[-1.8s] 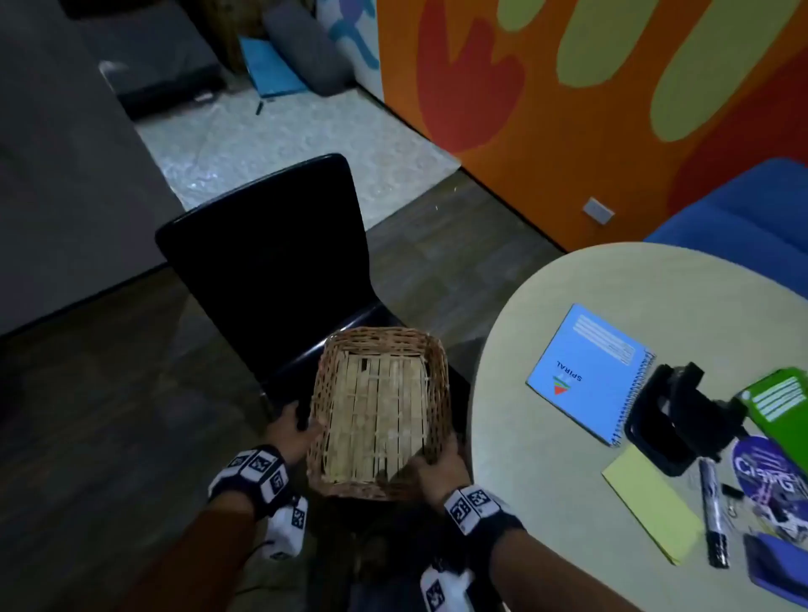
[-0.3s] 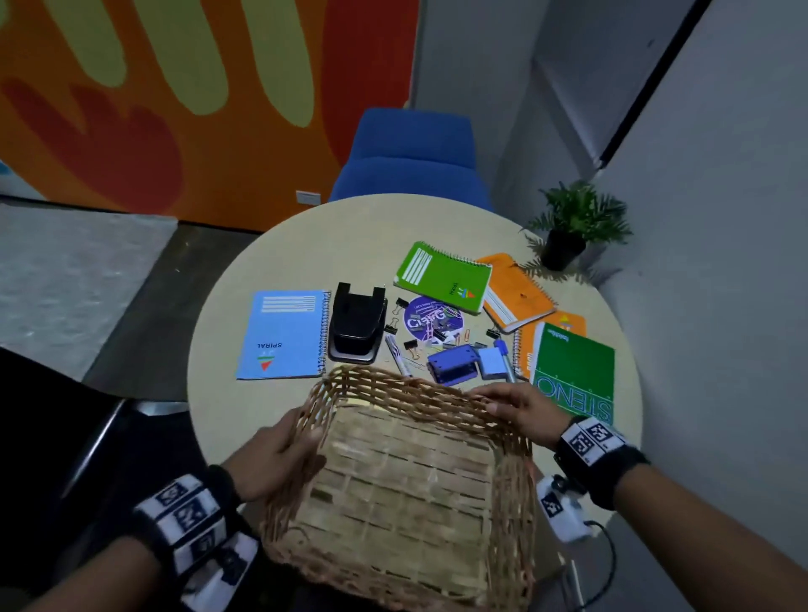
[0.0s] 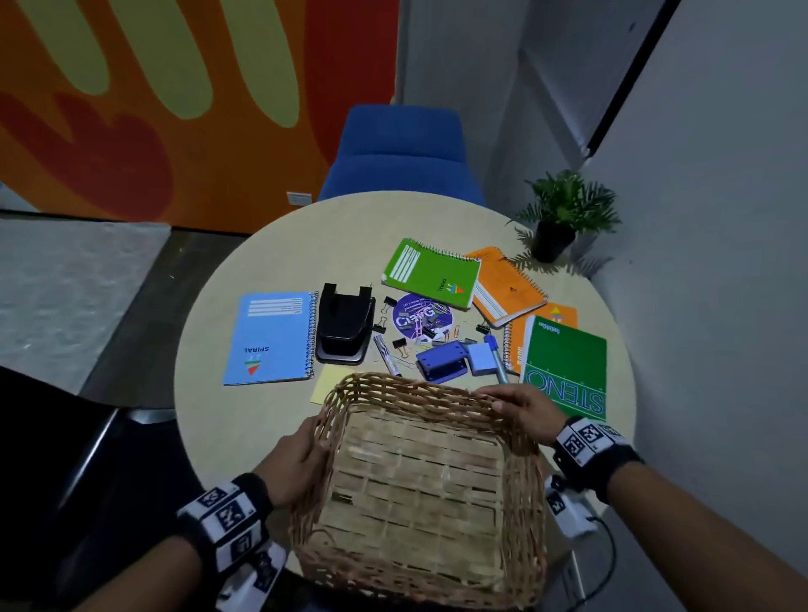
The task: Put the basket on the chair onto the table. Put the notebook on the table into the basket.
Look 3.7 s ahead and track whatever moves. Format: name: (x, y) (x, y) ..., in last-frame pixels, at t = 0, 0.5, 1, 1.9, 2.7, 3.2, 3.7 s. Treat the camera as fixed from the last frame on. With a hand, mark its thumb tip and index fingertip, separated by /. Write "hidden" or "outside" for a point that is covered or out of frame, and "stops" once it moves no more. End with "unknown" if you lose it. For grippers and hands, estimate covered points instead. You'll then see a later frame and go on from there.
dark green steno notebook: (564, 368) (564, 368) (570, 376) (552, 335) (409, 466) (427, 500) (427, 484)
left hand: (328, 438)/(329, 416) (339, 442)/(326, 399) (561, 356)/(560, 372) (525, 362)/(516, 355) (375, 489)/(372, 429) (365, 469)/(370, 413) (369, 483)/(371, 422)
right hand: (495, 406)/(473, 396) (503, 395)/(492, 377) (612, 405)/(620, 408) (605, 361)/(603, 343) (462, 436)/(440, 413) (509, 490)/(496, 442) (514, 464)/(505, 416)

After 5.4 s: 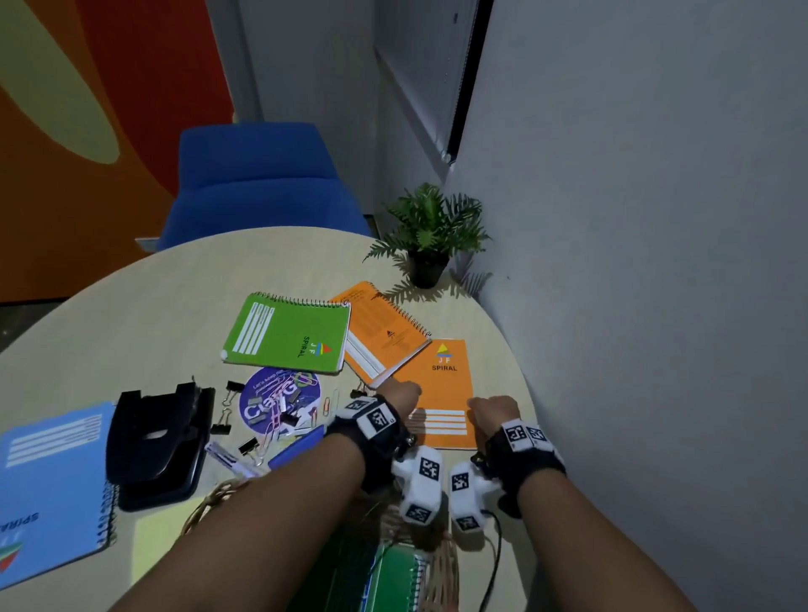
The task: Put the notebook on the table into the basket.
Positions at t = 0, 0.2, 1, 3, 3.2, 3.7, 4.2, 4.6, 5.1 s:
large orange spiral notebook: (437, 392) (436, 392) (333, 530) (414, 545) (414, 545) (414, 545) (414, 545) (414, 545) hidden
blue spiral notebook: (50, 492) (50, 492) (50, 492) (96, 475) (70, 483) (180, 574) (354, 590) (357, 577) (333, 569)
left hand: (405, 401)/(406, 377) (421, 397)/(411, 403) (219, 555)/(214, 499) outside outside outside outside/(240, 588) outside (257, 529)/(273, 497)
right hand: (466, 403)/(469, 410) (462, 412)/(464, 417) (395, 504)/(361, 470) (69, 520)/(106, 490) (42, 511)/(78, 481) (194, 550)/(141, 533) (364, 576)/(352, 534) outside (315, 544)/(329, 474)

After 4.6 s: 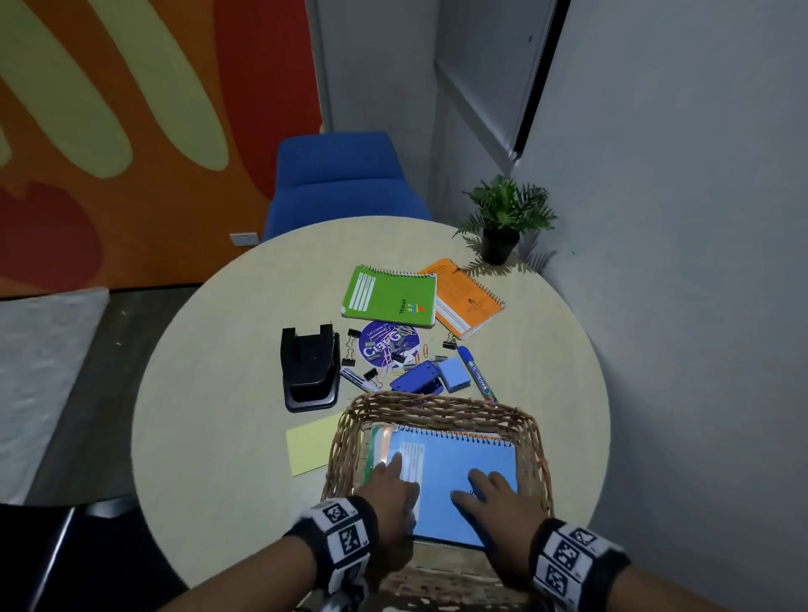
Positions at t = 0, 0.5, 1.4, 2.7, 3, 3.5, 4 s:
blue spiral notebook: (451, 486) (429, 515) stops
light green spiral notebook: (390, 295) (390, 295) (404, 287) (446, 505) (432, 522) stops
small orange spiral notebook: (463, 298) (463, 298) (463, 298) (463, 298) (463, 298) (455, 293) (461, 254)
left hand: (406, 523)/(403, 509) (412, 403)/(415, 389) (370, 277)/(374, 280) (401, 503)/(409, 498) (417, 444)/(431, 433) (450, 284)/(441, 292) (406, 239)/(424, 272)
right hand: (495, 540)/(457, 493) (455, 412)/(454, 377) (434, 297)/(433, 298) (493, 496)/(489, 462) (505, 439)/(496, 418) (493, 297)/(508, 291) (487, 267)/(478, 260)

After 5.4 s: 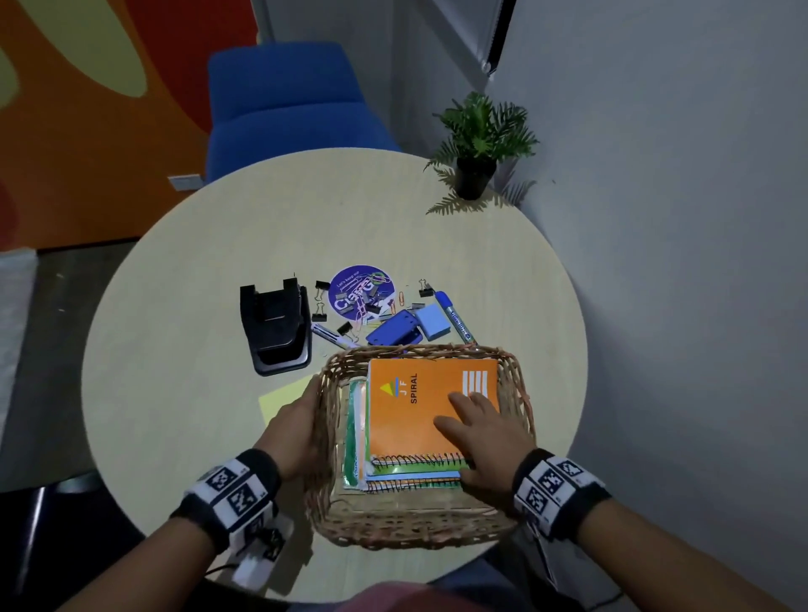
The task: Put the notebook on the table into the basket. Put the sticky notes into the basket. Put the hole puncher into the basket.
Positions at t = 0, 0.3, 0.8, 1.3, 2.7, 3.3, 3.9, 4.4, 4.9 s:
yellow sticky note pad: (284, 400) (284, 400) (296, 404) (322, 459) (453, 394) (457, 400) stops
black hole puncher: (276, 326) (276, 326) (276, 326) (276, 326) (276, 326) (261, 322) (382, 413) (511, 511) (479, 512)
left hand: (325, 436)/(326, 372) (301, 390)/(285, 373) (284, 415)/(269, 394) (293, 429)/(301, 427) (360, 349)/(354, 336) (245, 316)/(245, 319) (332, 368)/(334, 394) (421, 504)/(452, 413) (418, 485)/(452, 410)
right hand: (461, 472)/(437, 418) (462, 477)/(436, 423) (417, 468)/(412, 405) (373, 423)/(371, 373) (454, 363)/(437, 352) (332, 315)/(324, 298) (421, 385)/(386, 371) (536, 471)/(499, 468) (501, 473)/(482, 474)

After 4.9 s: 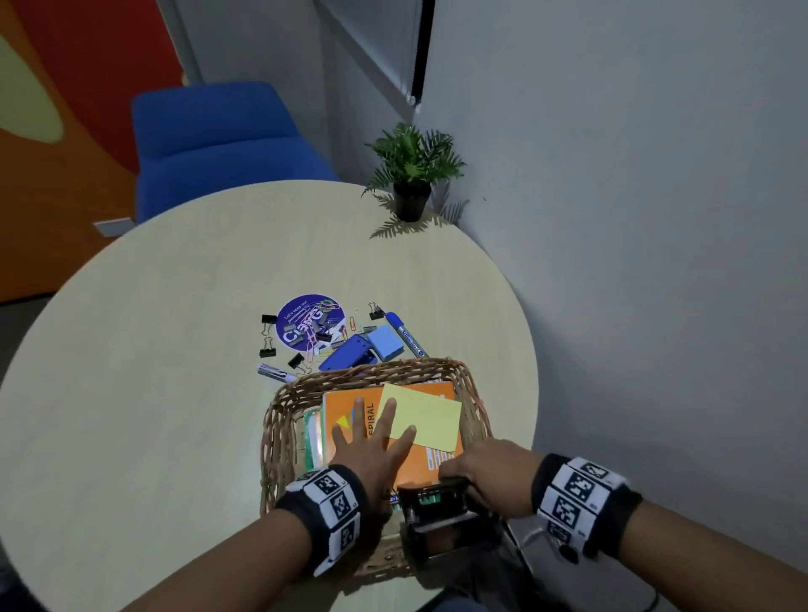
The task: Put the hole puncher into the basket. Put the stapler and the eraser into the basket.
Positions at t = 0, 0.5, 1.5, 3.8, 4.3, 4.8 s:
dark blue stapler: (346, 353) (346, 353) (324, 359) (366, 562) (376, 553) (386, 546)
light blue eraser: (385, 342) (385, 342) (382, 342) (337, 554) (344, 554) (350, 554)
left hand: (386, 512)/(413, 428) (338, 336)/(331, 335) (315, 347)/(309, 341) (340, 555)/(350, 550) unknown
right hand: (465, 483)/(447, 488) (455, 463)/(408, 400) (377, 335)/(370, 315) (365, 551)/(373, 528) unknown

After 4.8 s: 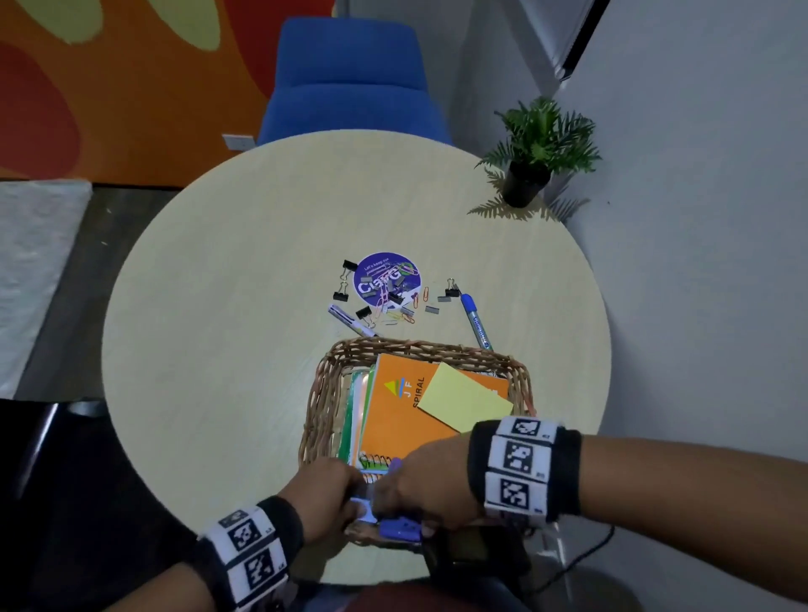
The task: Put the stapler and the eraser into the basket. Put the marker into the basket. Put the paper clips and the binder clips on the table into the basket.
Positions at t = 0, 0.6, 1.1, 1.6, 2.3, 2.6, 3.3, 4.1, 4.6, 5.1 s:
white marker with black cap: (352, 322) (352, 322) (352, 322) (365, 321) (341, 395) (339, 417) (339, 417) (339, 417) (339, 417) hidden
blue marker: (476, 322) (476, 322) (476, 322) (476, 319) (383, 405) (358, 409) (350, 415) (350, 415) (350, 415) hidden
black binder clip: (364, 314) (364, 314) (364, 314) (364, 314) (364, 314) (364, 314) (364, 314) (361, 309) (360, 295) (427, 411)
black binder clip: (452, 290) (452, 290) (452, 290) (452, 290) (452, 290) (452, 290) (452, 290) (447, 293) (452, 263) (455, 341)
left hand: (355, 501)/(359, 500) (357, 494)/(367, 476) (333, 315)/(339, 313) (333, 314)/(338, 310) (340, 414)/(350, 394) (297, 410)/(297, 394) (301, 377)/(297, 371) (356, 313)/(360, 316) (356, 294)/(359, 293) (409, 372)/(415, 365)
right hand: (417, 521)/(379, 508) (428, 512)/(379, 511) (478, 318)/(488, 313) (468, 327)/(486, 319) (373, 388)/(388, 402) (348, 394)/(363, 410) (460, 379)/(474, 368) (455, 300)/(443, 286) (451, 272)/(446, 269) (465, 339)/(455, 340)

